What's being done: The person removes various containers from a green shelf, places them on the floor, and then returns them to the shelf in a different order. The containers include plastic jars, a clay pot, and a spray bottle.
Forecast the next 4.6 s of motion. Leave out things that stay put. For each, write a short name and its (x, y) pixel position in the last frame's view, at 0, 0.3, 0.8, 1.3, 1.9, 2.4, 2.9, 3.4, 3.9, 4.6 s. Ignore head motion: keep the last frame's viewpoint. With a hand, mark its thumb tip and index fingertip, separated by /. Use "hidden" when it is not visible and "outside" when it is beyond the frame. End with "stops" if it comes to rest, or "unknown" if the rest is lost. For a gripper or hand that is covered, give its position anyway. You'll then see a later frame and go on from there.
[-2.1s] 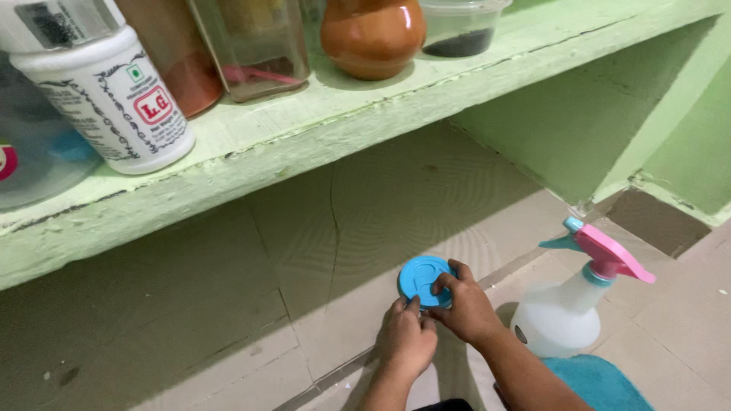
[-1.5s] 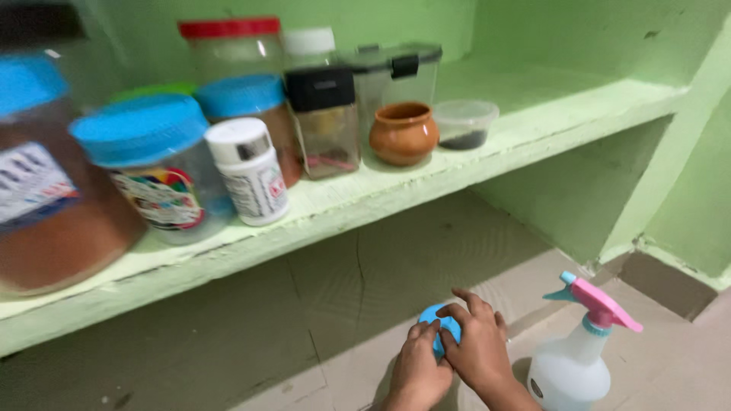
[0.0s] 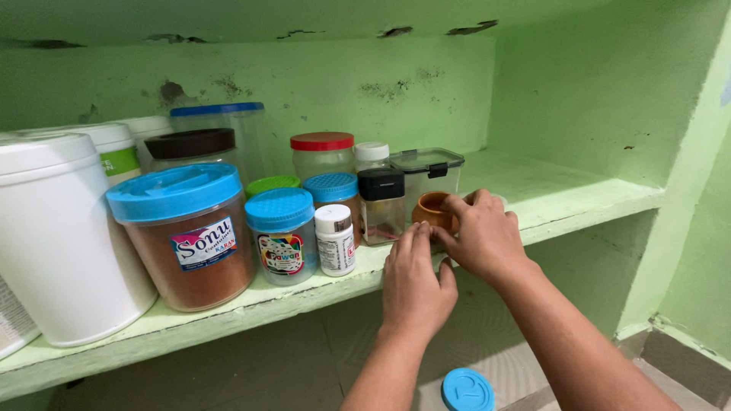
brown clay pot: (432, 212) (450, 218) (500, 298) (443, 376) outside outside hidden hidden hidden hidden
small clear round tub with dark contents: (500, 203) (500, 203) (500, 203) (500, 203) (500, 203) (500, 203) (500, 203) (500, 203) (500, 203) (487, 215)
left hand: (444, 263)/(424, 223) (454, 269)/(433, 224) (497, 333)/(484, 290) (443, 400)/(431, 362) outside outside/(417, 410) (446, 398)/(446, 370) (501, 314)/(502, 280) (477, 241)/(470, 210) (481, 230)/(475, 205)
right hand: (435, 233)/(446, 203) (449, 245)/(464, 213) (503, 329)/(512, 292) (450, 398)/(452, 369) outside outside (453, 389)/(453, 376) (509, 307)/(513, 289) (490, 234)/(510, 204) (478, 229)/(502, 202)

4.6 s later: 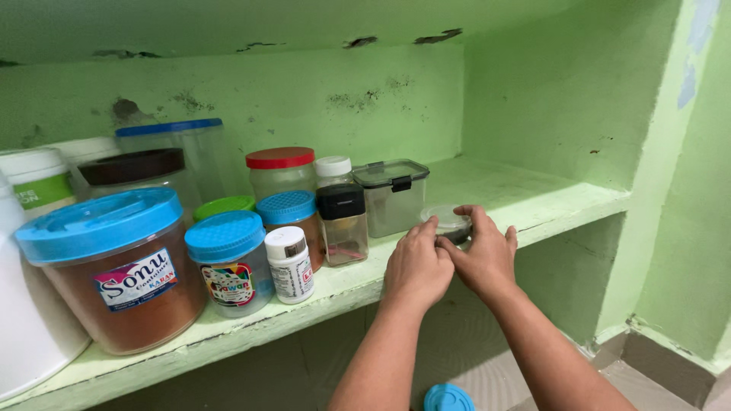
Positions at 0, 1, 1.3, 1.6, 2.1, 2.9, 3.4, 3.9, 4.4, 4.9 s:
small clear round tub with dark contents: (449, 225) (485, 312) (471, 346) (481, 374) (486, 399) (480, 397) stops
small white L.G. bottle: (289, 265) (289, 265) (289, 265) (289, 265) (289, 265) (289, 265) (289, 265) (289, 265) (273, 264) (277, 264)
left hand: (436, 244)/(432, 217) (462, 339)/(470, 313) (456, 369)/(457, 346) (466, 403)/(467, 379) outside/(476, 400) (472, 390)/(476, 357) (464, 361)/(473, 327) (369, 320)/(364, 275) (256, 322)/(234, 280) (238, 329)/(224, 285)
right hand: (437, 241)/(460, 212) (474, 333)/(502, 308) (462, 365)/(488, 343) (485, 405)/(495, 372) outside/(497, 394) (478, 382)/(481, 365) (468, 354)/(473, 333) (376, 297)/(382, 274) (263, 298)/(283, 262) (243, 298)/(275, 244)

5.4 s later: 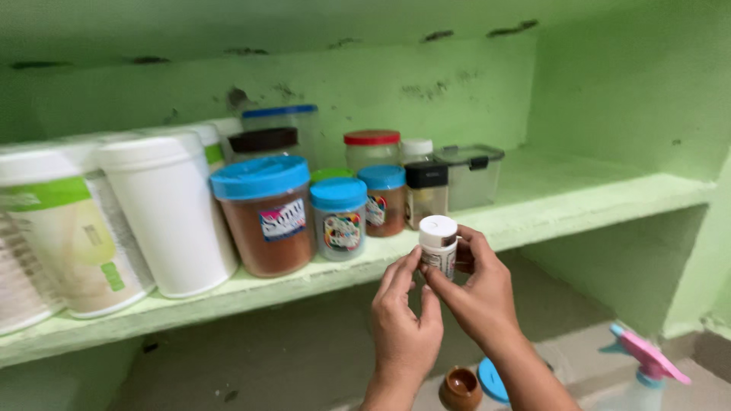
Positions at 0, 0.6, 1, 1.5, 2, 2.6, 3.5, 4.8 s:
small white L.G. bottle: (437, 245) (451, 364) (445, 406) (441, 406) (430, 398) stops
clear Pawan jar with blue lid: (339, 218) (339, 218) (339, 218) (339, 218) (339, 218) (339, 218) (349, 224) (375, 399)
left hand: (427, 287)/(417, 248) (445, 384)/(437, 355) outside/(431, 394) outside/(426, 391) (430, 393)/(426, 358) (352, 307)/(343, 268) (334, 265)/(309, 228) outside/(349, 403)
right hand: (428, 268)/(451, 228) (449, 381)/(462, 352) (441, 410)/(451, 386) outside/(454, 374) (432, 382)/(437, 361) (360, 293)/(374, 262) (334, 251)/(375, 206) outside/(392, 385)

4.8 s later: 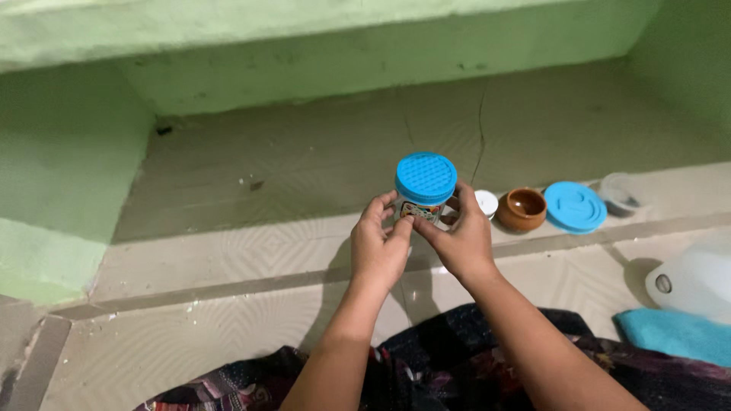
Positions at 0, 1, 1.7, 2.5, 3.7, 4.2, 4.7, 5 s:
clear Pawan jar with blue lid: (424, 192) (417, 211) (445, 199) stops
left hand: (407, 216)/(393, 191) (399, 244)/(387, 213) (447, 205)/(438, 156) outside outside outside outside outside
right hand: (414, 219)/(449, 178) (405, 237)/(442, 198) (454, 208)/(498, 131) outside outside outside outside outside

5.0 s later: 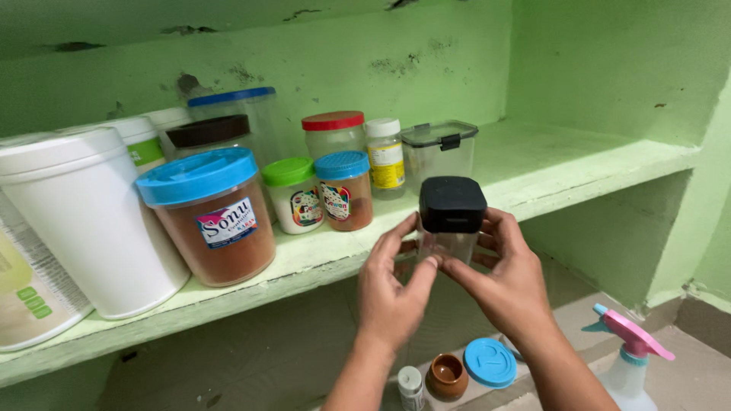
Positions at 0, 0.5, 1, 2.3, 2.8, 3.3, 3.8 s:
clear square jar with black lid: (450, 223) (493, 286) (466, 311) (447, 339) (446, 332) stops
left hand: (430, 261)/(414, 215) (472, 318)/(465, 278) (453, 341)/(445, 310) (438, 345)/(436, 337) (446, 327)/(439, 303) (471, 291)/(466, 271) (459, 238)/(456, 218)
right hand: (443, 261)/(475, 212) (488, 324)/(519, 274) (464, 338)/(483, 300) (461, 355)/(460, 327) (467, 331)/(465, 294) (489, 296)/(490, 274) (502, 237)/(503, 213)

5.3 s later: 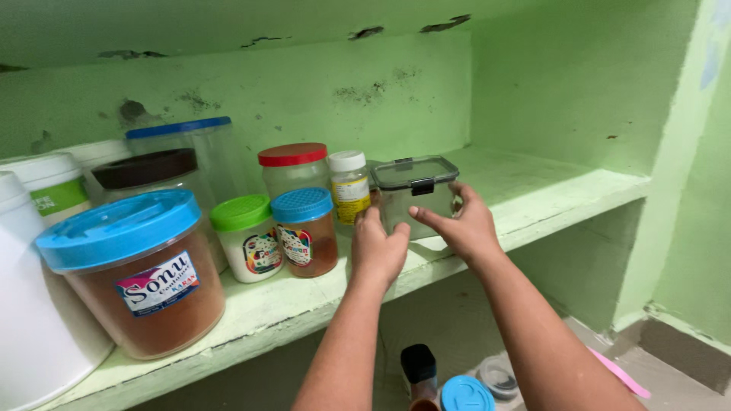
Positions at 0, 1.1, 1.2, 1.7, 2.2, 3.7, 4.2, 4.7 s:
clear square box with black clips: (416, 196) (592, 317) (635, 344) outside outside outside outside outside
left hand: (404, 223)/(381, 207) outside/(552, 330) outside/(589, 353) outside outside outside outside outside
right hand: (415, 214)/(457, 187) (675, 400)/(684, 340) outside outside outside outside outside outside

